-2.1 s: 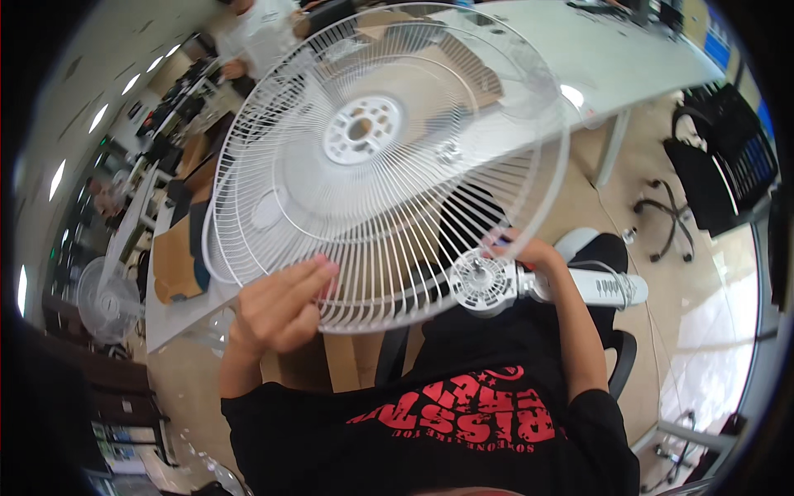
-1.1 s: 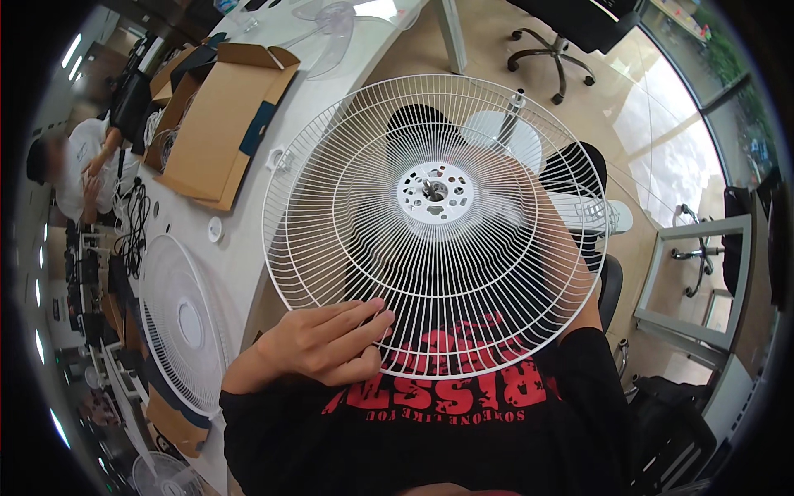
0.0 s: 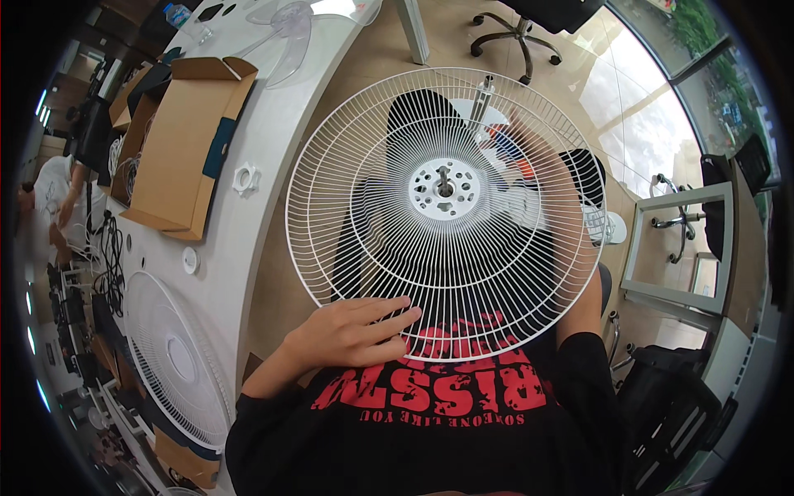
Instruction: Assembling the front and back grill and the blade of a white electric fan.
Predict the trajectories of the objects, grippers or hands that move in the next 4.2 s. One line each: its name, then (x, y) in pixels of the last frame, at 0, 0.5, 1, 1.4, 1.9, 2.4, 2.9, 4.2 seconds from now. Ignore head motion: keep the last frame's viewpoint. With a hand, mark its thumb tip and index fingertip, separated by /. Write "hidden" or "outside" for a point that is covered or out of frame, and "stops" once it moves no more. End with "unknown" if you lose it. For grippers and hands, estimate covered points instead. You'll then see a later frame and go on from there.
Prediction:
white rear fan grill with perforated hub: (444, 201) (431, 202) (423, 210) (427, 210) (425, 209) (424, 204) (421, 213) (423, 212)
orange and blue screwdriver: (511, 151) (534, 132) (531, 128) (527, 128) (547, 128) (566, 134) (597, 199) (582, 150)
left hand: (398, 342)/(381, 340) (392, 338)/(386, 333) (406, 244)/(390, 184) (423, 252)/(409, 188) (415, 251)/(395, 173) (416, 240)/(400, 167) (409, 245)/(418, 171) (400, 243)/(438, 181)
right hand: (561, 125)/(523, 121) (546, 94)/(505, 96) (525, 93)/(494, 90) (519, 92)/(491, 89) (526, 97)/(512, 91) (546, 105)/(533, 86) (574, 186)/(573, 164) (549, 128)/(541, 100)

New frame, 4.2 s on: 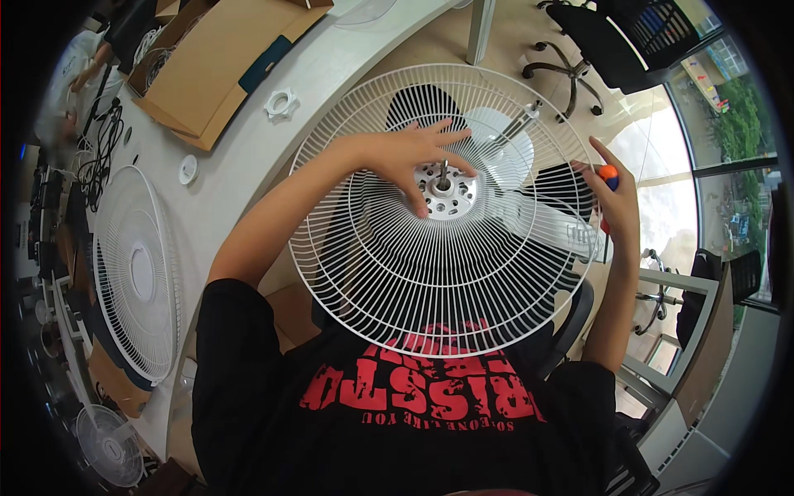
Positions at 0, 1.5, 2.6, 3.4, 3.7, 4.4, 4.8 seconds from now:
white rear fan grill with perforated hub: (444, 198) (438, 201) (420, 213) (376, 245) (373, 250) (392, 232) (411, 220)
orange and blue screwdriver: (608, 198) (573, 279) (455, 100) (296, 94) (286, 111) (385, 200) (418, 190)
white plastic grill lock nut: (280, 104) (280, 104) (280, 104) (285, 102) (268, 135) (367, 218) (406, 204)
left hand: (412, 220)/(468, 174) (406, 234)/(459, 169) (399, 249)/(420, 160) (374, 288)/(356, 198) (372, 292)/(352, 203) (381, 274)/(373, 186) (391, 257)/(404, 165)
right hand: (587, 167)/(588, 140) (539, 293)/(548, 247) (462, 60)/(450, 56) (289, 119)/(280, 85) (274, 152)/(259, 113) (383, 238)/(350, 205) (419, 229)/(394, 193)

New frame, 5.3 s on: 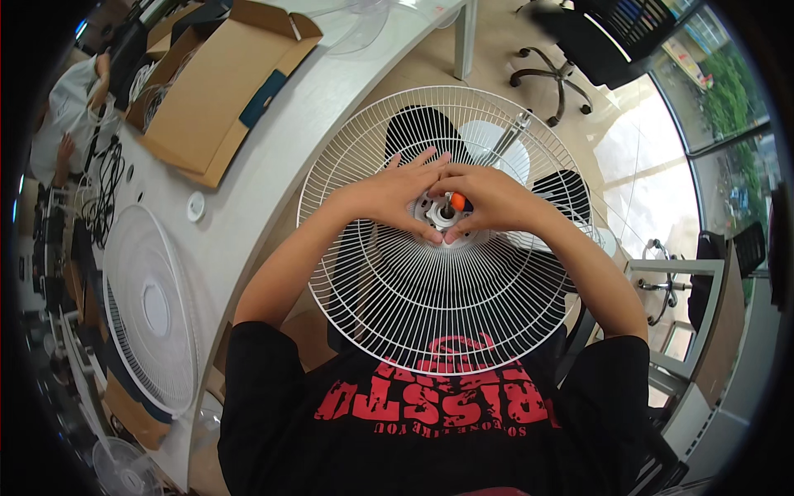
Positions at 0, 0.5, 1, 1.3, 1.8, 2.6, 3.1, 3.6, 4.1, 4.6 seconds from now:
white rear fan grill with perforated hub: (445, 226) (474, 221) (474, 218) (470, 221) (460, 222) stops
orange and blue screwdriver: (459, 202) (503, 200) (505, 199) (498, 200) (492, 196) (499, 196) (500, 195) (499, 195) (507, 189) (505, 189)
white plastic grill lock nut: (443, 213) (481, 208) (481, 204) (474, 210) stops
left hand: (428, 249)/(450, 170) (471, 232)/(488, 169) (471, 227)/(481, 177) (464, 231)/(471, 185) (450, 236)/(469, 158) (456, 232)/(456, 193) (457, 231)/(456, 191) (456, 232)/(461, 188) (457, 240)/(459, 187) (454, 238)/(464, 182)
right hand: (452, 243)/(436, 197) (485, 231)/(478, 197) (487, 230)/(480, 196) (483, 233)/(475, 200) (477, 228)/(469, 195) (483, 225)/(479, 197) (484, 225)/(478, 195) (485, 227)/(480, 196) (482, 207)/(484, 191) (483, 205)/(483, 191)

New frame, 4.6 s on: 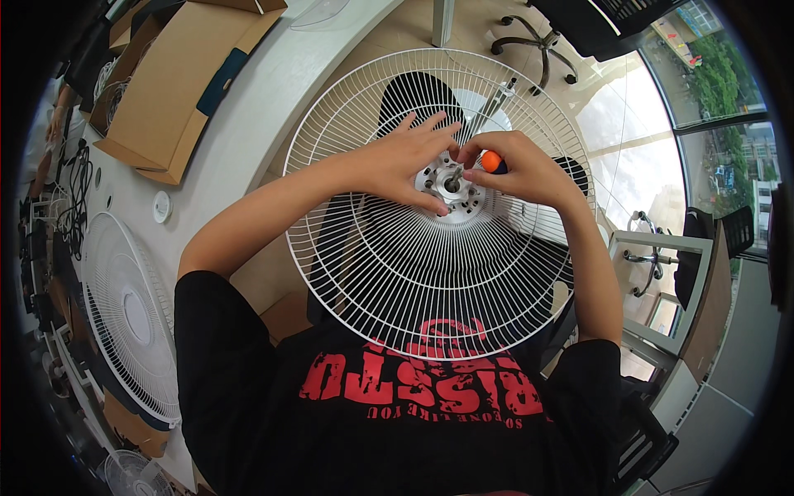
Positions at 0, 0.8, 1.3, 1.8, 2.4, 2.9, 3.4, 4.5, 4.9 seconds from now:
white rear fan grill with perforated hub: (448, 201) (448, 200) (447, 202) (444, 196) (440, 191) stops
orange and blue screwdriver: (493, 161) (494, 163) (494, 165) (486, 165) (464, 161) (438, 157) (434, 161) (433, 165) (437, 171)
white plastic grill lock nut: (452, 185) (452, 184) (451, 186) (450, 184) (442, 182) (436, 177) (431, 177) stops
left hand: (437, 215)/(446, 153) (437, 214)/(466, 136) (436, 218)/(465, 136) (431, 219)/(461, 131) (417, 213)/(447, 126) (415, 208)/(446, 122) (403, 199)/(440, 112) (408, 191)/(443, 119) (405, 187)/(444, 118)
right hand: (468, 179)/(467, 163) (471, 176)/(470, 161) (471, 180)/(468, 163) (467, 180)/(462, 160) (454, 183)/(442, 155) (437, 202)/(429, 160) (427, 200)/(427, 159) (430, 202)/(427, 160) (438, 204)/(426, 161)

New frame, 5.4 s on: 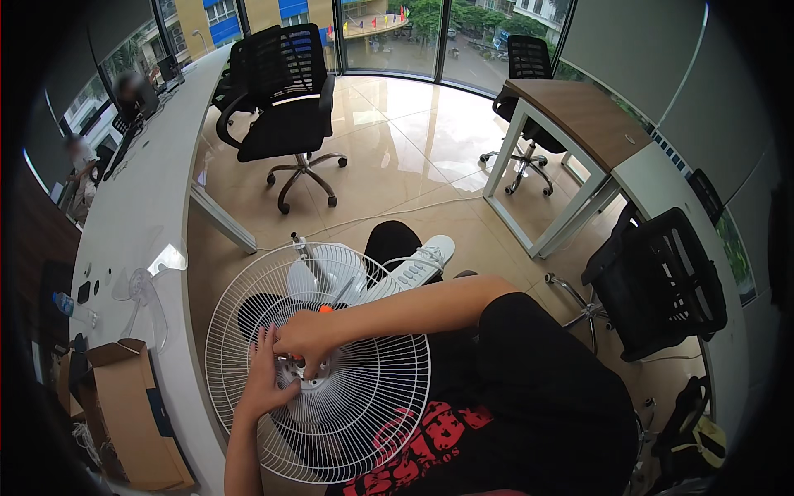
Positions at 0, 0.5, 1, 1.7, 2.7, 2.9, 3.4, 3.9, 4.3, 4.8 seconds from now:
orange and blue screwdriver: (326, 310) (296, 357) (301, 355) (324, 309) (327, 310) (327, 306) (325, 309) (298, 358) hidden hidden

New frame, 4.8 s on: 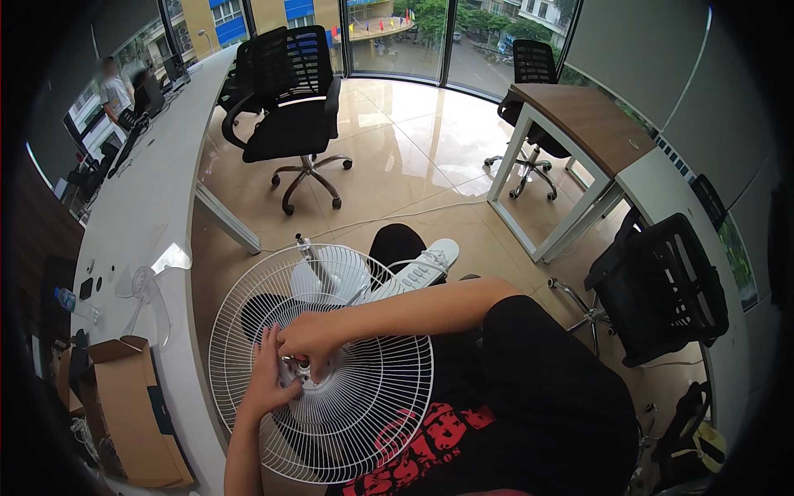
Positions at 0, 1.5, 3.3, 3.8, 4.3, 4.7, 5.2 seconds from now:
white rear fan grill with perforated hub: (314, 365) (315, 364) (313, 380) (312, 402) (310, 411) (308, 410) (308, 395)
orange and blue screwdriver: hidden (303, 354) (300, 366) (292, 389) (289, 401) (292, 406) hidden
white plastic grill lock nut: (304, 363) (305, 363) (304, 373) (300, 395) (297, 409) (298, 409) (297, 392)
white fan motor body with control column: hidden hidden (366, 335) (345, 349) (332, 360) (327, 341) (337, 325)
left hand: (297, 386)/(272, 326) (299, 385)/(273, 327) (267, 375)/(246, 341) (255, 407)/(231, 383) (254, 421)/(246, 415) (250, 417)/(242, 407) (187, 336)/(166, 322)
right hand: (321, 378)/(291, 357) (329, 373)/(302, 358) (316, 394)/(308, 358) (312, 416)/(298, 378) (312, 430)/(293, 393) (314, 430)/(294, 394) (311, 418)/(292, 380)

